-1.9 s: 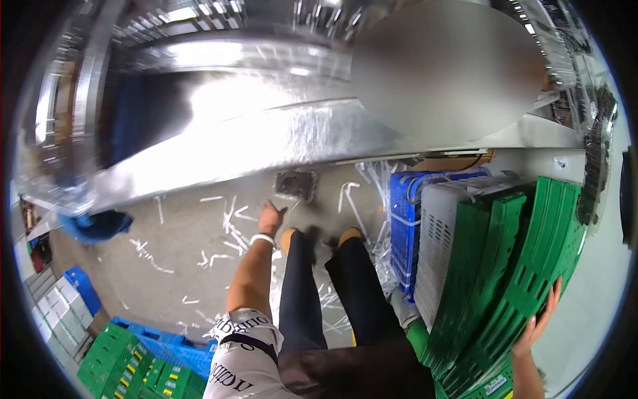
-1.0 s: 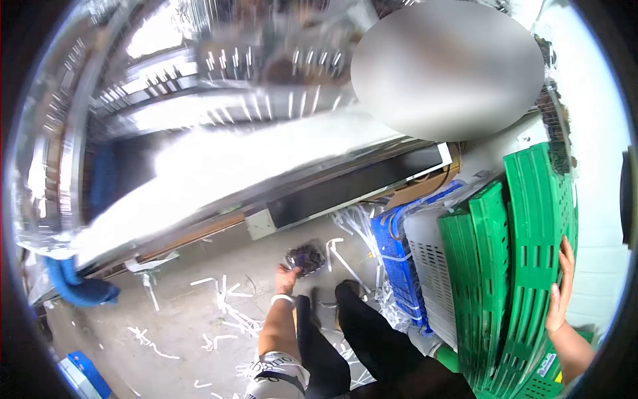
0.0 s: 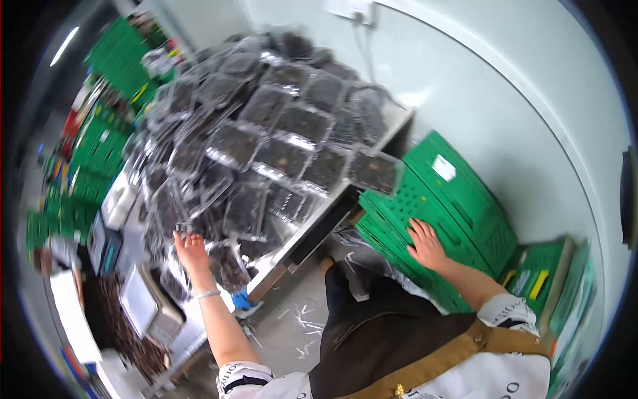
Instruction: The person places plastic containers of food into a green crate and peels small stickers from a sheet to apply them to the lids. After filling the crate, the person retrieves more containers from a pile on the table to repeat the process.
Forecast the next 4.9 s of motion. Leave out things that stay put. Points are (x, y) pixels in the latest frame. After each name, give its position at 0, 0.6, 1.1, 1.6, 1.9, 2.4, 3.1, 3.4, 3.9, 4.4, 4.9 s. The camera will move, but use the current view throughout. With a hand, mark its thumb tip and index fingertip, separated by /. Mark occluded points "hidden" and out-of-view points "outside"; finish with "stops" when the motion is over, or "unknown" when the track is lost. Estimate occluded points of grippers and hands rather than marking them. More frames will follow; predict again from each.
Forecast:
green folding crate: (444, 219) (455, 203) (455, 203) (450, 192) (465, 194) (497, 186) (496, 191) (499, 171) (461, 208) (228, 188) (228, 188)
clear container of dark food: (169, 209) (176, 196) (176, 196) hidden hidden hidden hidden hidden hidden hidden hidden
clear container of dark food: (375, 172) (374, 171) (372, 163) (243, 92) (251, 93) (251, 93) (251, 93) hidden hidden hidden hidden
left hand: (175, 234)/(183, 231) (379, 178)/(374, 185) (374, 165)/(364, 174) (236, 113)/(238, 117) (353, 152)/(350, 140) (453, 230)/(453, 220) (411, 168)/(406, 166) (439, 157)/(431, 150) (238, 247)/(250, 265) (220, 267)/(212, 278) (236, 290)/(229, 285)
right hand: (410, 247)/(411, 229) (406, 213)/(413, 193) (392, 193)/(393, 181) (439, 220)/(447, 204) (460, 205)/(468, 198) (494, 209)/(493, 196) (498, 291)/(500, 292) (522, 281)/(532, 271) (531, 266)/(539, 263) (334, 228)/(328, 221) (225, 295)/(208, 287)

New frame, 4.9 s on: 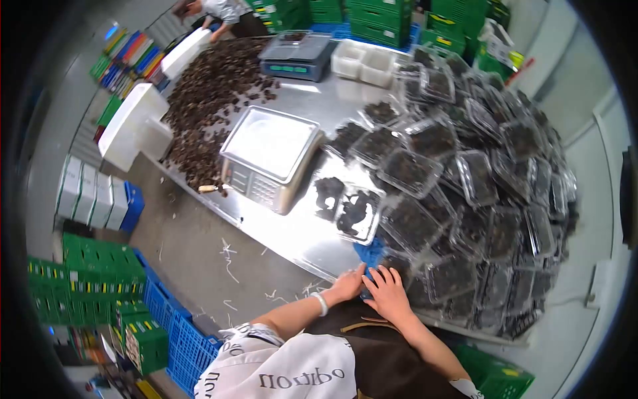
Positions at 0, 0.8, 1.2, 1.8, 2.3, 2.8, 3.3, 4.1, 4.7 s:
clear container of dark food: (359, 213) (359, 213) (365, 206) (320, 182) (331, 187) (320, 211) (300, 215) (281, 219) (376, 213)
clear container of dark food: (328, 198) (328, 198) (328, 198) (333, 198) (337, 199) (324, 223) (302, 223) (270, 223) (361, 205)
clear container of dark food: (411, 224) (411, 224) (404, 222) (412, 225) (408, 177) (379, 205) (346, 207) (330, 222) (466, 303)
clear container of dark food: (410, 172) (410, 172) (410, 172) (410, 172) (396, 192) (380, 214) (345, 218) (323, 227) (457, 304)
blue cloth: (370, 255) (353, 259) stops
left hand: (361, 281)/(361, 270) (334, 240)/(331, 238) (362, 220)/(346, 217) (314, 201)/(302, 197) (324, 194)/(312, 185) (309, 217)/(305, 202) (294, 216)/(300, 211) (273, 222)/(283, 218) (368, 239)/(379, 222)
right hand: (370, 299)/(371, 278) (351, 274)/(357, 263) (404, 226)/(428, 202) (411, 224)/(430, 209) (407, 170)/(420, 151) (376, 199)/(392, 190) (344, 201)/(365, 184) (340, 216)/(353, 203) (486, 327)/(486, 293)

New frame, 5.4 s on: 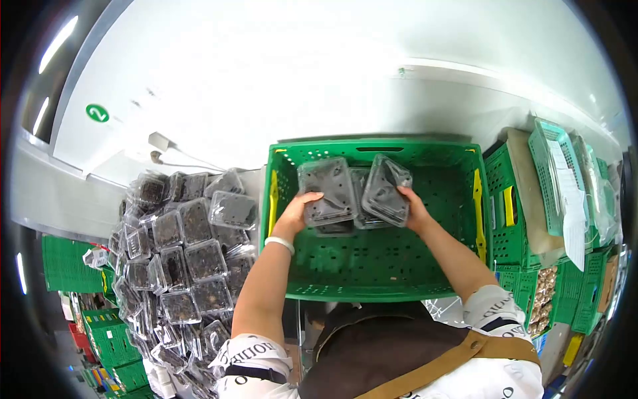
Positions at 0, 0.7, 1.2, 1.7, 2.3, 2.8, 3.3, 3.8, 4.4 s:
clear container of dark food: (327, 190) (313, 207) stops
clear container of dark food: (334, 214) (360, 201) stops
clear container of dark food: (387, 190) (413, 196) (433, 198) hidden hidden hidden (440, 202) stops
clear container of dark food: (371, 204) (390, 202) (403, 200) stops
clear container of dark food: hidden hidden hidden (227, 337) (195, 337) (216, 349) (233, 348) (219, 315) (339, 247)
clear container of dark food: hidden hidden hidden hidden (227, 354) (221, 351) (238, 351) (231, 314) (368, 251)
clear container of dark food: hidden hidden (196, 264) (196, 268) (197, 292) (211, 309) (229, 324) (261, 296) (421, 253)
clear container of dark food: hidden hidden (250, 313) (250, 313) (250, 313) (250, 313) (243, 314) (251, 270) (393, 253)
left hand: (320, 195)/(323, 192) (403, 197)/(385, 182) (213, 313)/(211, 312) (225, 342)/(216, 347) (189, 344)/(192, 342) (206, 357)/(213, 351) (222, 355)/(222, 349) (203, 327)/(206, 310) (337, 249)/(330, 239)
right hand: (400, 188)/(389, 189) (430, 180)/(433, 174) (391, 191)/(386, 172) (205, 261)/(196, 237) (197, 284)/(198, 268) (208, 308)/(221, 295) (224, 325)/(227, 299) (262, 294)/(269, 255) (430, 255)/(433, 246)

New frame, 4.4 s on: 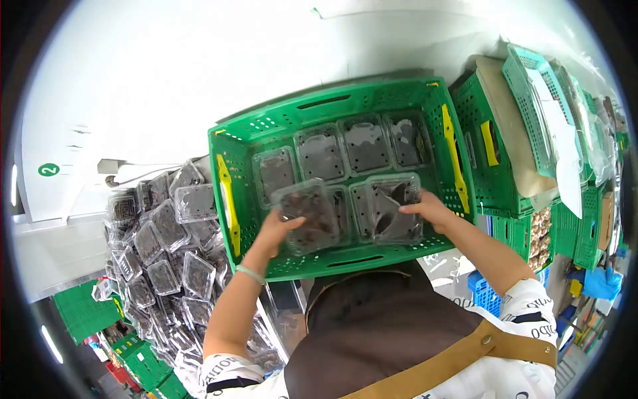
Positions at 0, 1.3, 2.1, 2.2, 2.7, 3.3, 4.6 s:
green folding crate: (341, 180) (343, 188) (312, 188) stops
clear container of dark food: (305, 216) (267, 231) stops
clear container of dark food: (337, 214) (312, 222) stops
sheet of green and white stickers: (560, 150) (560, 150) (430, 242) (355, 311) (309, 383) outside outside
left hand: (301, 221)/(293, 210) (296, 287)/(295, 281) (371, 307)/(330, 290) (346, 326)/(303, 315) (280, 379)/(273, 388) outside/(267, 391) outside
right hand: (404, 209)/(408, 198) (472, 255)/(476, 250) (459, 295)/(449, 293) (402, 345)/(392, 346) (308, 387)/(303, 386) outside/(270, 397) (265, 392)/(262, 386)

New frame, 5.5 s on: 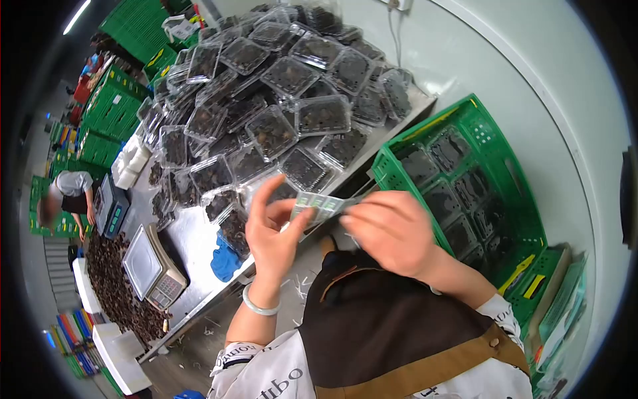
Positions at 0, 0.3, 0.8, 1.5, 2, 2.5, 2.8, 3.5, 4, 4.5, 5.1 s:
sheet of green and white stickers: (324, 206) (371, 244) (459, 264) (443, 197) (450, 190) (464, 193) (462, 200) (464, 219) (441, 216) (440, 220) (446, 228)
left hand: (308, 212)/(279, 177) (356, 247)/(346, 202) (438, 256)/(439, 214) (418, 185)/(418, 162) (440, 169)/(439, 160) (446, 170)/(442, 169) (444, 185)/(440, 183) (447, 200)/(444, 198) (425, 196)/(424, 197) (422, 197)/(420, 197) (429, 203)/(427, 201)
right hand: (364, 227)/(360, 211) (374, 250)/(378, 234) (453, 247)/(453, 241) (462, 140)/(463, 139) (444, 180)/(450, 181) (469, 192)/(468, 178) (467, 199)/(468, 185) (457, 204)/(464, 193) (487, 172)/(487, 172) (498, 205)/(502, 203) (511, 231)/(512, 223)

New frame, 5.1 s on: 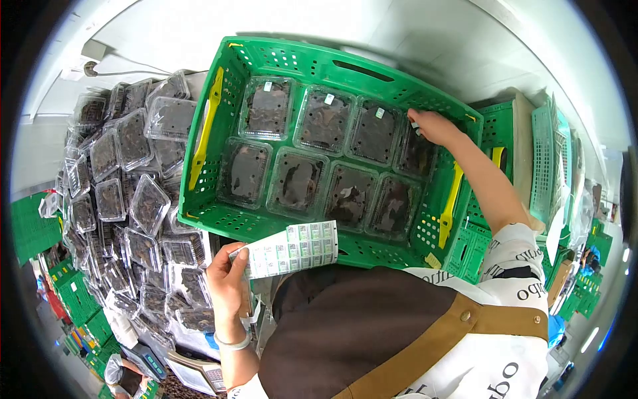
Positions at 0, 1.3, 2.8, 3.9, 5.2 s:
sheet of green and white stickers: (291, 249) (267, 265) (265, 269) (240, 295) (255, 296)
left hand: (243, 253)/(245, 247) (254, 256)/(247, 253) (244, 269)/(239, 267) (229, 296)/(223, 299) (239, 293)/(238, 290)
right hand: (420, 127)/(414, 117) (267, 250)/(258, 243) (270, 261)/(263, 249) (255, 280)/(240, 268) (253, 289)/(249, 277)

